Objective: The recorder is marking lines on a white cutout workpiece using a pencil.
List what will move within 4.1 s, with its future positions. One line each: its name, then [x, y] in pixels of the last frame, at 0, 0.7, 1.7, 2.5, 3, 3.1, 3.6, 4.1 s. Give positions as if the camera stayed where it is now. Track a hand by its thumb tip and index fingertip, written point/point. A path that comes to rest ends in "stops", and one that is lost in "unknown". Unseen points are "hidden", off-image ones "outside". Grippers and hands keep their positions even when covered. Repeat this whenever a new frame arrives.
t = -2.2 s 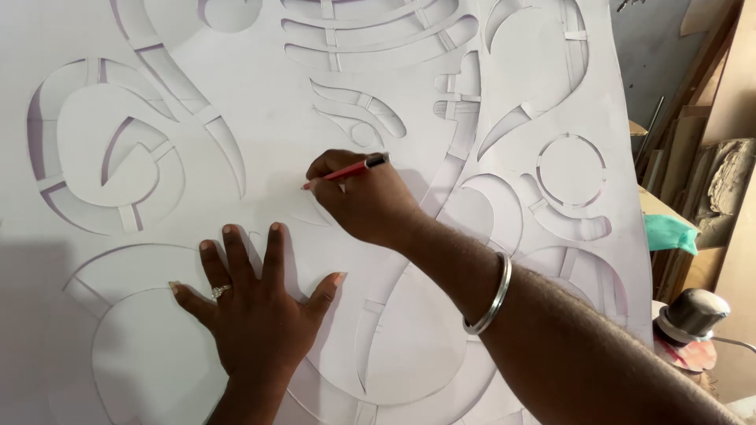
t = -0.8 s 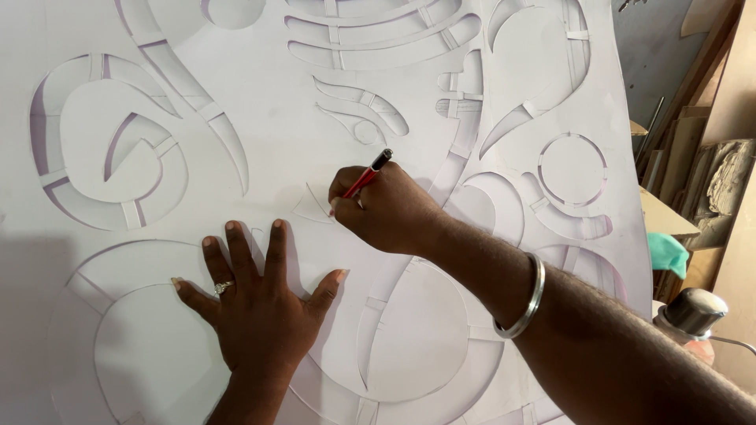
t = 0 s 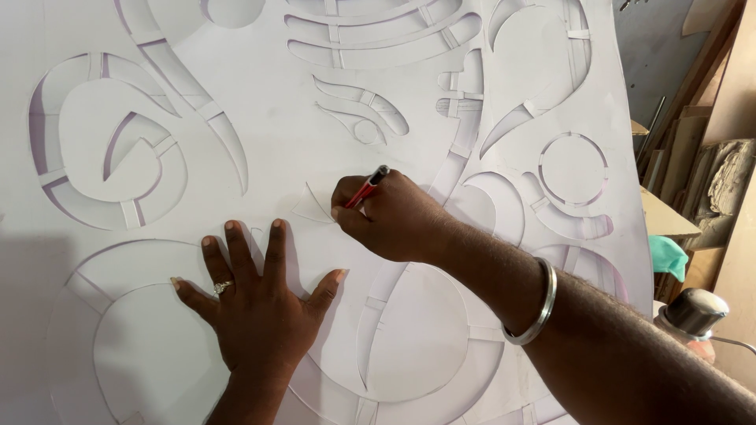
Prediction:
red pencil with black end: [363, 192] [293, 164] [300, 181] [341, 178] [327, 174] [324, 176] [320, 161] [328, 149]
right hand: [340, 215]/[346, 219] [294, 205]/[307, 203] [281, 204]/[291, 209] [326, 208]/[336, 214] [300, 200]/[303, 206] [297, 201]/[300, 207] [295, 188]/[301, 194] [303, 169]/[309, 180]

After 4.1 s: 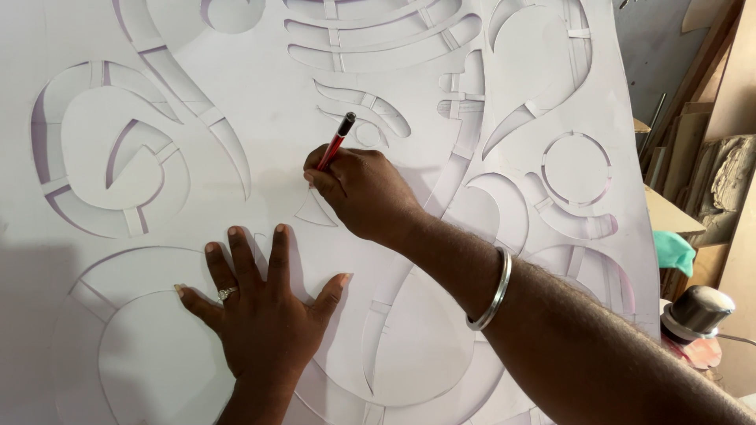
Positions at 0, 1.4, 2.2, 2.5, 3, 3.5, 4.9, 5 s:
red pencil with black end: [332, 150] [420, 261] [415, 283] [417, 283] [433, 293] [443, 342] hidden hidden
left hand: [341, 278]/[277, 230] [340, 279]/[274, 232] [339, 274]/[278, 231] [360, 263]/[314, 217] [368, 266]/[320, 217] stops
right hand: [307, 171]/[313, 181] [393, 245]/[390, 224] [402, 274]/[397, 253] [404, 275]/[399, 254] [411, 275]/[400, 255] [398, 333]/[387, 323] [374, 408]/[384, 404] [374, 408]/[386, 404]

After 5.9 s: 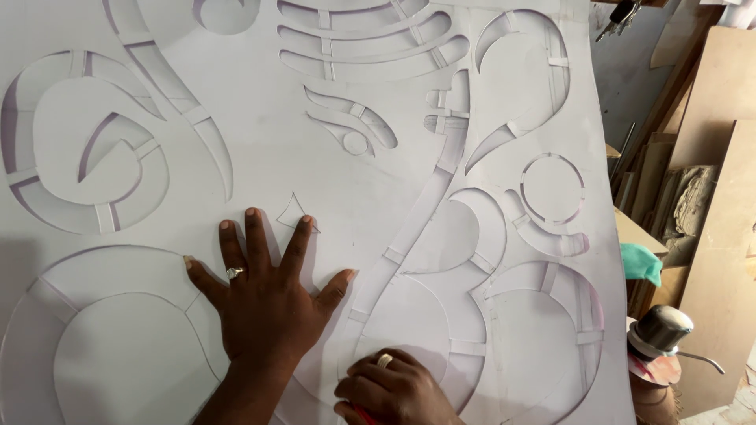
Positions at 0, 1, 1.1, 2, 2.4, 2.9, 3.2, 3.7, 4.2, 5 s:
red pencil with black end: [366, 417] [419, 337] [420, 342] [407, 392] [393, 408] [375, 422] [354, 413] [401, 394] [423, 358] [388, 332]
right hand: [337, 404]/[351, 395] [382, 334]/[380, 327] [378, 339]/[378, 331] [367, 383]/[366, 371] [361, 401]/[360, 390] [353, 421]/[361, 410] [353, 422]/[363, 417] [367, 384]/[363, 372] [383, 347]/[379, 332] [354, 331]/[357, 323]

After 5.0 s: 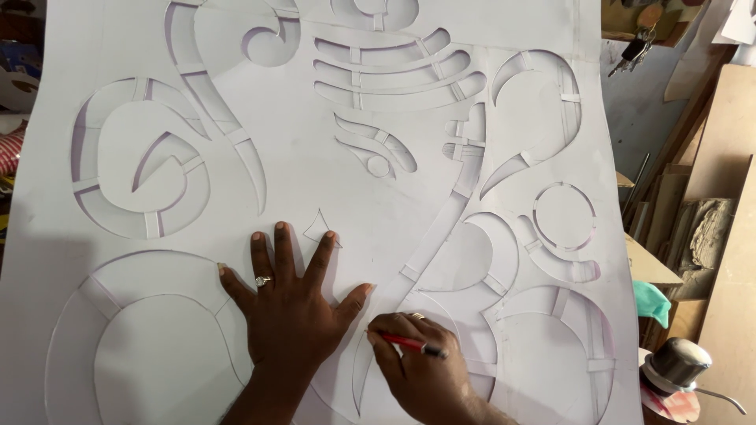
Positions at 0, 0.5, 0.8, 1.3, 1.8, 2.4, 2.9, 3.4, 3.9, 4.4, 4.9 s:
red pencil with black end: [405, 341] [406, 367] [406, 382] [449, 321] [415, 323] [427, 280] [446, 270] [460, 287] [461, 285] [467, 296] [439, 344]
right hand: [373, 338]/[376, 331] [358, 407]/[368, 405] [390, 389]/[385, 378] [403, 312]/[402, 301] [375, 332]/[378, 328] [396, 290]/[396, 287] [409, 275]/[411, 273] [426, 288]/[425, 283] [423, 284]/[421, 278] [430, 293]/[427, 289] [400, 338]/[399, 331]

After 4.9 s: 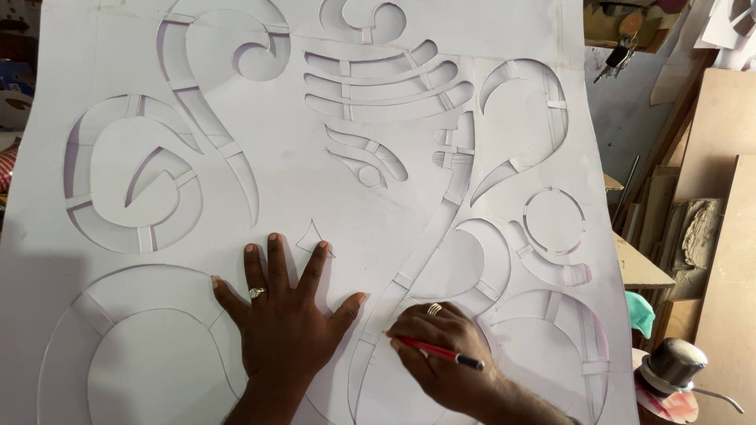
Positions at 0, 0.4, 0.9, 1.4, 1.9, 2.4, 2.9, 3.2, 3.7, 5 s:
red pencil with black end: [432, 349] [427, 367] [427, 374] [442, 353] [465, 309] [444, 289] [405, 363] [431, 352] [442, 270] [437, 282]
right hand: [394, 345]/[393, 338] [390, 356]/[386, 345] [387, 358]/[381, 345] [402, 340]/[399, 332] [425, 299]/[424, 296] [407, 287]/[405, 282] [374, 349]/[369, 337] [406, 330]/[400, 314] [429, 263]/[426, 236] [417, 277]/[420, 246]

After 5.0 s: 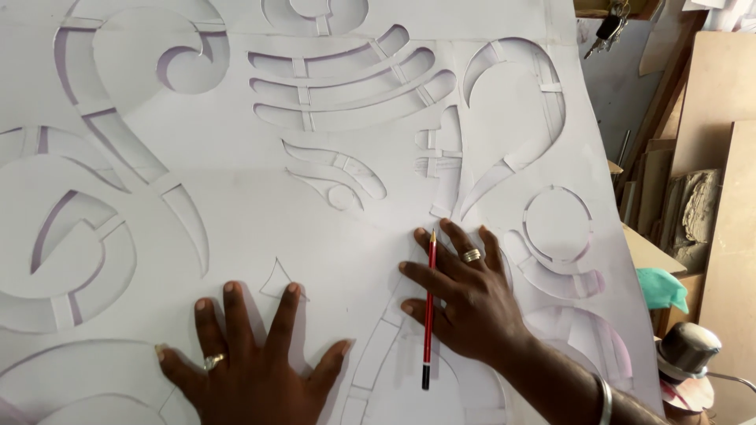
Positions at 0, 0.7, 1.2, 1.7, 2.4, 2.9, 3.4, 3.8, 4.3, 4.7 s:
red pencil with black end: [430, 309] [432, 316] [433, 315] [499, 319] [478, 318] [477, 319] [483, 281] [504, 214] [522, 195] [533, 212]
left hand: [343, 344]/[287, 288] [342, 300]/[295, 242] [399, 237]/[403, 201] [403, 242]/[400, 201] [404, 243]/[401, 202] [405, 244]/[401, 203] [410, 245]/[400, 202] stops
right hand: [406, 305]/[405, 267] [404, 313]/[409, 274] [407, 309]/[409, 271] [439, 296]/[427, 264] [411, 320]/[414, 316] [410, 320]/[411, 317] [419, 294]/[422, 287] [444, 238]/[445, 231] [461, 216]/[459, 209] [468, 223]/[467, 217]

